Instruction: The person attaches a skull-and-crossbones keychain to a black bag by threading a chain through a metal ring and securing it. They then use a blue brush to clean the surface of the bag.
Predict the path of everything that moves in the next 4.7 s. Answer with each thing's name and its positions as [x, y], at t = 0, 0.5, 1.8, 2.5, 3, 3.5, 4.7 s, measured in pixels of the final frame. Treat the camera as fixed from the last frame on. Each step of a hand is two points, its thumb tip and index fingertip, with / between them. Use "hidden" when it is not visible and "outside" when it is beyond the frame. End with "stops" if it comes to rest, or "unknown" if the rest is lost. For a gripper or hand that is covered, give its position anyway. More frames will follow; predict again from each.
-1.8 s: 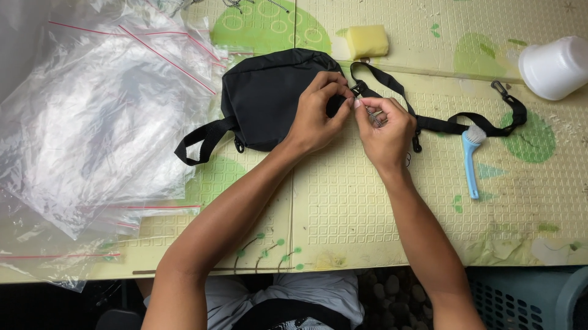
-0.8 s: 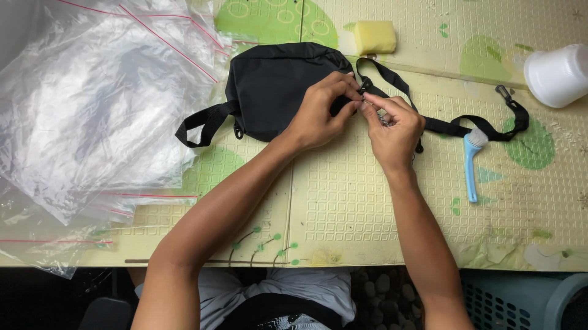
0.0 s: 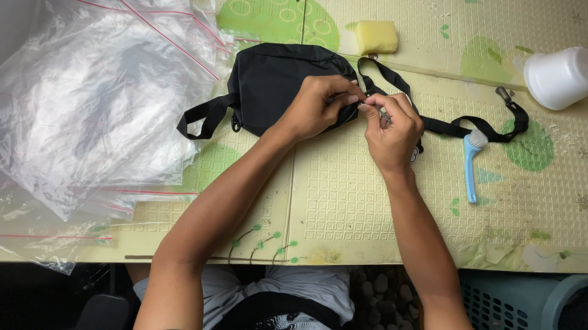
skull-and-crossbones keychain tag: [387, 120] [383, 122] [372, 125] [374, 122] [406, 151] [406, 152] [374, 132]
left hand: [357, 96]/[363, 94] [354, 101]/[355, 99] [350, 97]/[343, 104] [352, 99]/[344, 103] [351, 95]/[347, 102] [352, 97]/[348, 104] [351, 95]/[360, 94]
right hand: [362, 98]/[366, 101] [357, 101]/[360, 103] [347, 106]/[349, 102] [351, 101]/[351, 99] [355, 100]/[355, 98] stops

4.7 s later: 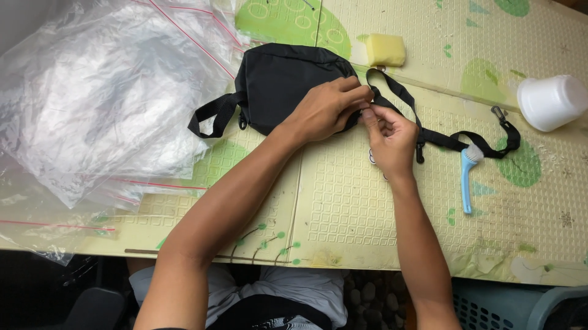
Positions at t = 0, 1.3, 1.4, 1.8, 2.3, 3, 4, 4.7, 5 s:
skull-and-crossbones keychain tag: [380, 139] [358, 122] [358, 107] [350, 90] [346, 91] [369, 91] [373, 109] [378, 102] [377, 101]
left hand: [362, 102]/[371, 102] [372, 101]/[372, 101] [364, 91]/[367, 90] [346, 86]/[346, 83] [343, 80]/[336, 76] [358, 75]/[350, 58] [363, 94]/[372, 69] [364, 112]/[362, 105] [365, 107]/[365, 104]
right hand: [365, 111]/[362, 108] [368, 116]/[367, 115] [366, 113]/[363, 115] [359, 114]/[363, 111] [361, 119]/[354, 117] [374, 107]/[372, 106] [371, 108]/[370, 107] [380, 106]/[376, 107] [377, 104]/[377, 103]

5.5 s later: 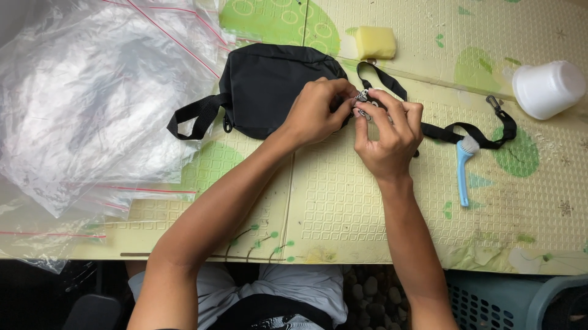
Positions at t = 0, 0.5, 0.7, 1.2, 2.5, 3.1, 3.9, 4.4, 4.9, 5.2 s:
skull-and-crossbones keychain tag: [367, 99] [375, 103] [371, 90] [364, 94] [376, 111] [373, 114] [363, 116] stops

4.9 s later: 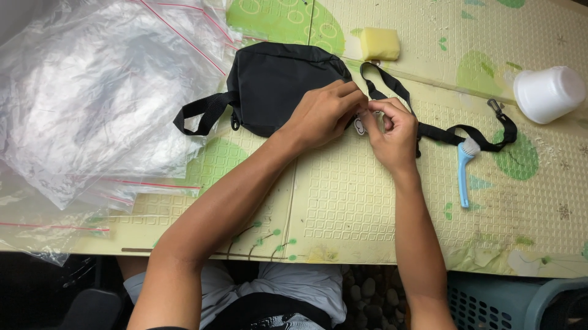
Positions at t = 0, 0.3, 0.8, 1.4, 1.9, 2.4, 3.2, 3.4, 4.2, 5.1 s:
black bag: [284, 87] [284, 88] [284, 88] [284, 90] [284, 89] [285, 87] [283, 89] [281, 89] [275, 79] [277, 80]
skull-and-crossbones keychain tag: [366, 121] [366, 120] [369, 127] [372, 127] [378, 127] [382, 123] [338, 89] [338, 94] [333, 84] [336, 74]
black shoulder strap with clips: [438, 134] [438, 134] [438, 134] [438, 134] [438, 134] [438, 134] [438, 134] [438, 134] [435, 129] [441, 112]
left hand: [358, 106]/[359, 109] [355, 107]/[357, 106] [355, 107]/[354, 108] [364, 114]/[361, 114] [353, 96]/[348, 97] [342, 92]/[337, 93] [316, 39]/[322, 42] [348, 68]/[336, 49] [350, 116]/[348, 105] [358, 89]/[352, 97]
right hand: [362, 111]/[361, 107] [358, 114]/[360, 108] [362, 120]/[365, 118] [368, 115]/[361, 114] [355, 134]/[371, 118] [362, 135]/[375, 118] [400, 124]/[370, 86] [411, 97]/[395, 91] [496, 111]/[541, 113] [374, 84]/[379, 81]

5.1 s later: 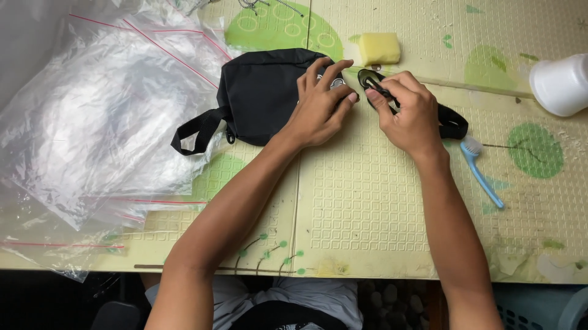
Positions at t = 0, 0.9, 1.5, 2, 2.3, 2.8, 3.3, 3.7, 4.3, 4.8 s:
skull-and-crossbones keychain tag: [331, 84] [307, 79] [302, 83] [299, 81] [299, 80] [299, 81] [299, 83] [296, 84] [304, 84] [308, 84]
black shoulder strap with clips: [439, 117] [416, 121] [410, 124] [406, 123] [406, 123] [407, 124] [408, 123] [411, 125] [424, 123] [436, 124]
left hand: [354, 98]/[350, 105] [346, 90]/[348, 85] [343, 88]/[343, 85] [345, 88]/[344, 86] [346, 90]/[344, 88] [343, 91]/[343, 88] [344, 95]/[339, 95] [339, 92]/[338, 90] [348, 97]/[352, 90] [350, 99]/[352, 90]
right hand: [370, 91]/[376, 87] [355, 92]/[362, 82] [358, 94]/[365, 73] [358, 91]/[367, 72] [355, 93]/[363, 74] [351, 101]/[360, 78] [349, 105]/[356, 83] [347, 109]/[349, 86] [358, 99]/[358, 93] [367, 93]/[367, 92]

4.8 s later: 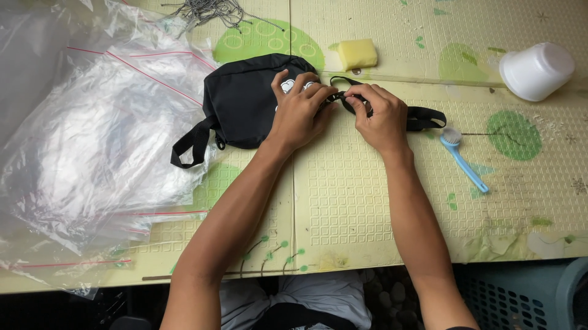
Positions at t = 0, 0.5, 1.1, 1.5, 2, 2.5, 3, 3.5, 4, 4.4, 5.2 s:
black bag: [256, 99] [257, 99] [292, 97] [292, 97] [290, 98] [297, 91] [315, 80] stops
skull-and-crossbones keychain tag: [292, 91] [295, 93] [333, 103] stops
black shoulder strap with clips: [413, 116] [410, 117] [394, 117] [403, 112] [405, 129] [386, 140] [389, 132] stops
left hand: [334, 103]/[335, 94] [335, 99]/[336, 97] [270, 156]/[269, 131] [255, 141]/[269, 138] [251, 141]/[258, 146] [266, 116]/[266, 119] [308, 101]/[304, 86] [299, 96]/[297, 80] [301, 104]/[305, 90] stops
right hand: [348, 95]/[348, 95] [339, 105]/[351, 100] [416, 117]/[402, 114] [397, 143]/[391, 134] [486, 82]/[500, 82] [298, 114]/[298, 110] [317, 101]/[323, 98] [320, 93]/[316, 98] [312, 100]/[311, 100] [317, 105]/[308, 96] [311, 109]/[310, 86]

